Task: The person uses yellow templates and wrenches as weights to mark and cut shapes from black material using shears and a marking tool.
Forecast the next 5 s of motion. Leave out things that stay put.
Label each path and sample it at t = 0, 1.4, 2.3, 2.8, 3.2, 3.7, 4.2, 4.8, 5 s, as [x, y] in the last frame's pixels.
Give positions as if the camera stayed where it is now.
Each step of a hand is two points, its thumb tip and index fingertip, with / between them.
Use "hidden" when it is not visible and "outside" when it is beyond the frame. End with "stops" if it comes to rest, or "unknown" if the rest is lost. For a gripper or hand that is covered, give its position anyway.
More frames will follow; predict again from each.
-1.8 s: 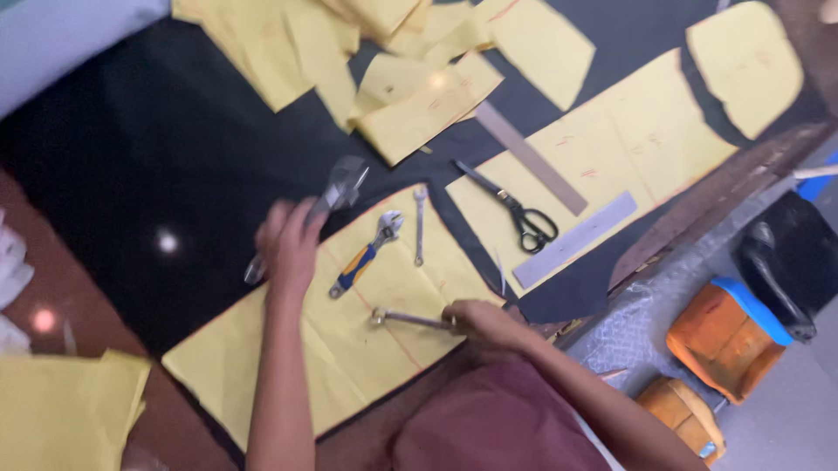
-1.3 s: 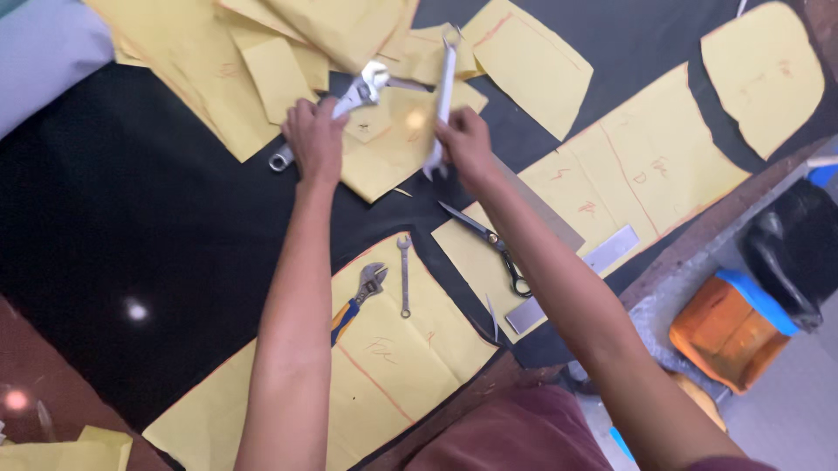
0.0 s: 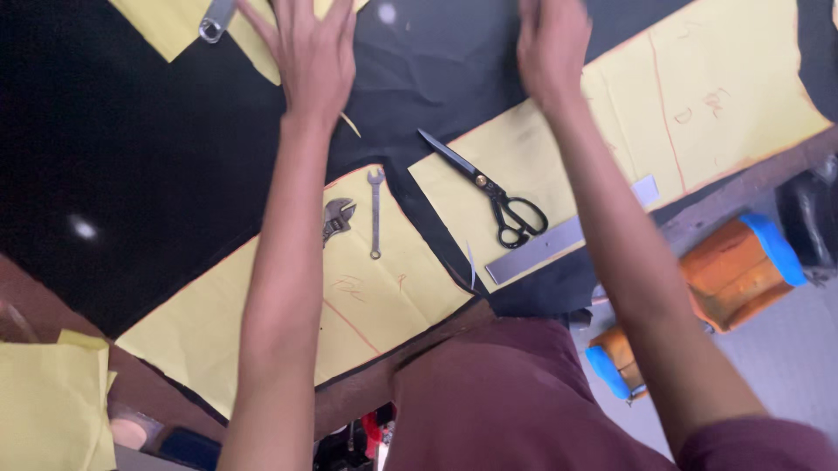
blue and yellow adjustable wrench: [335, 220] [580, 180] [688, 114] stops
small silver combination wrench: [376, 213] [376, 213] [376, 213] [376, 213] [376, 213] [376, 213] [389, 185] [451, 173] [439, 165]
black-handled shears: [490, 187] [490, 187] [490, 187] [490, 187] [470, 156] [478, 117] stops
folded yellow template: [266, 37] [342, 2] stops
left hand: [350, 25]/[350, 4] [588, 196]/[587, 173] [630, 135]/[634, 110] [468, 228]/[456, 210] [472, 223]/[448, 202] [475, 220]/[450, 196] [413, 216]/[394, 202] [474, 195]/[465, 191] [465, 207]/[457, 207]

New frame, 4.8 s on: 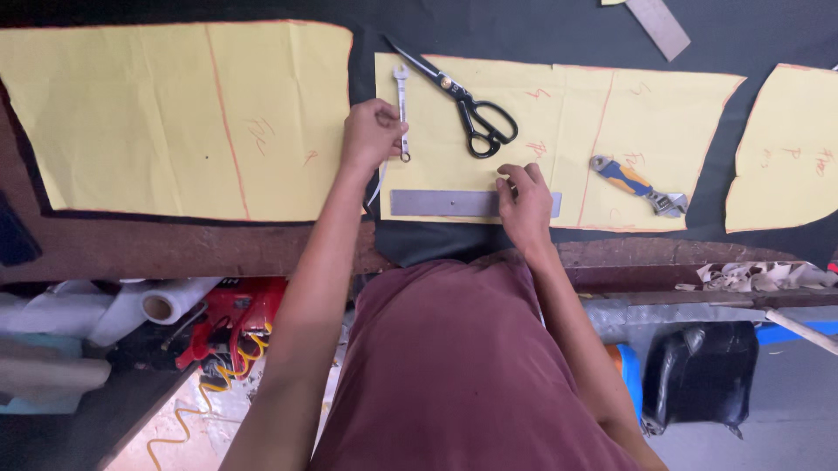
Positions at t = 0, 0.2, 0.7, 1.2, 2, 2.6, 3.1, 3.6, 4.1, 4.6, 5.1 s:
small silver combination wrench: [402, 114] [329, 70] stops
large wide yellow template: [190, 120] [190, 120] [167, 131] [128, 86] outside outside outside stops
white marking chalk: hidden hidden hidden hidden hidden hidden hidden [631, 20] [279, 120] [290, 102] [279, 94]
left hand: [404, 126]/[398, 116] [389, 132]/[381, 126] [189, 135]/[144, 119] [199, 85]/[125, 45] outside outside [240, 104]/[227, 71] [243, 95]/[227, 60] [268, 92]/[267, 56] [270, 105]/[281, 72] [271, 103]/[282, 70]
right hand: [500, 180]/[502, 169] [496, 179]/[496, 170] [424, 173]/[409, 166] [319, 122]/[322, 85] [293, 92]/[304, 63] [514, 65]/[525, 50] unknown

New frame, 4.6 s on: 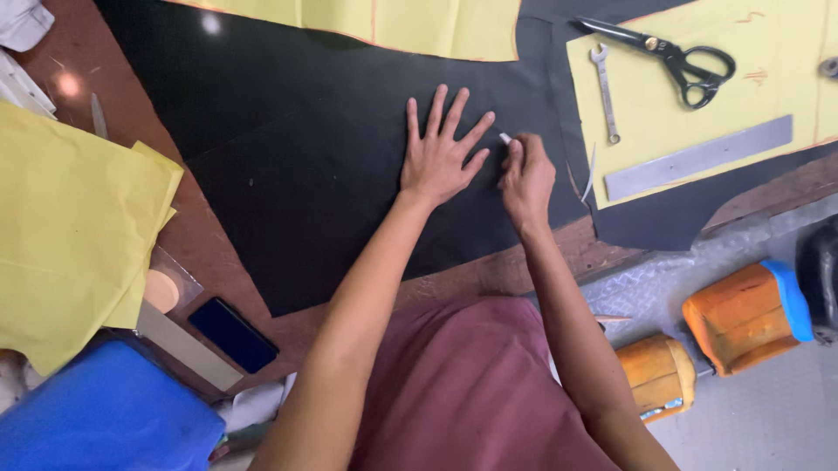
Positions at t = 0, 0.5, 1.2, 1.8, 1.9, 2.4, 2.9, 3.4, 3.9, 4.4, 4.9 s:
white marking chalk: [505, 139] [500, 136] [513, 123] [538, 163] [526, 183] [536, 180] [542, 177] [547, 174] [594, 135] [623, 107] hidden
cut black fabric panel: [373, 183] [373, 183] [373, 183] [373, 183] [383, 175] [378, 180] [371, 172] [322, 194] [305, 162] [374, 158] [374, 158]
left hand: [487, 151]/[493, 111] [487, 147]/[493, 107] [486, 148]/[491, 108] [454, 169]/[445, 131] [430, 196]/[413, 158] [412, 224]/[385, 187] [418, 212]/[395, 173] [450, 158]/[436, 116] [380, 165]/[373, 130] [378, 157]/[376, 126] [372, 152]/[355, 127]
right hand: [514, 140]/[510, 139] [508, 138]/[508, 135] [517, 134]/[519, 135] [546, 189]/[529, 165] [524, 203]/[516, 176] [512, 199]/[522, 174] [510, 199]/[504, 168] [546, 178]/[547, 165] [585, 133]/[588, 124] [621, 104]/[620, 105] [661, 122]/[657, 119]

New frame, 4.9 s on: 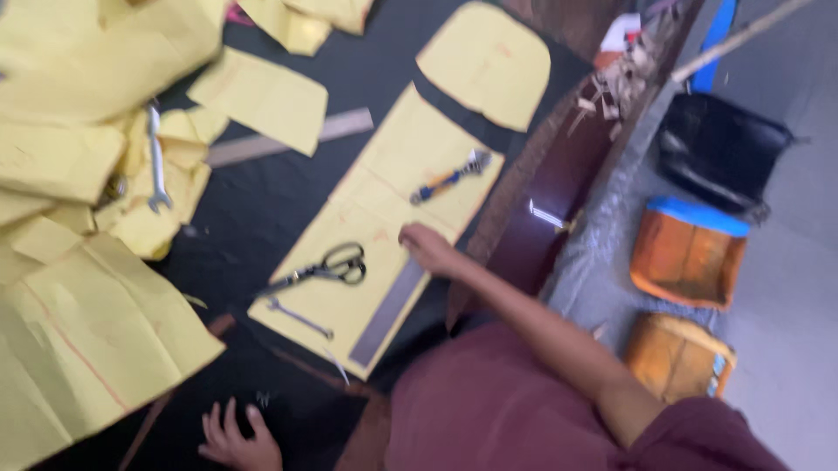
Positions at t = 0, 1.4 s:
left hand: [256, 401]/[233, 395] [750, 105]/[811, 69]
right hand: [403, 238]/[403, 236] [743, 91]/[771, 62]

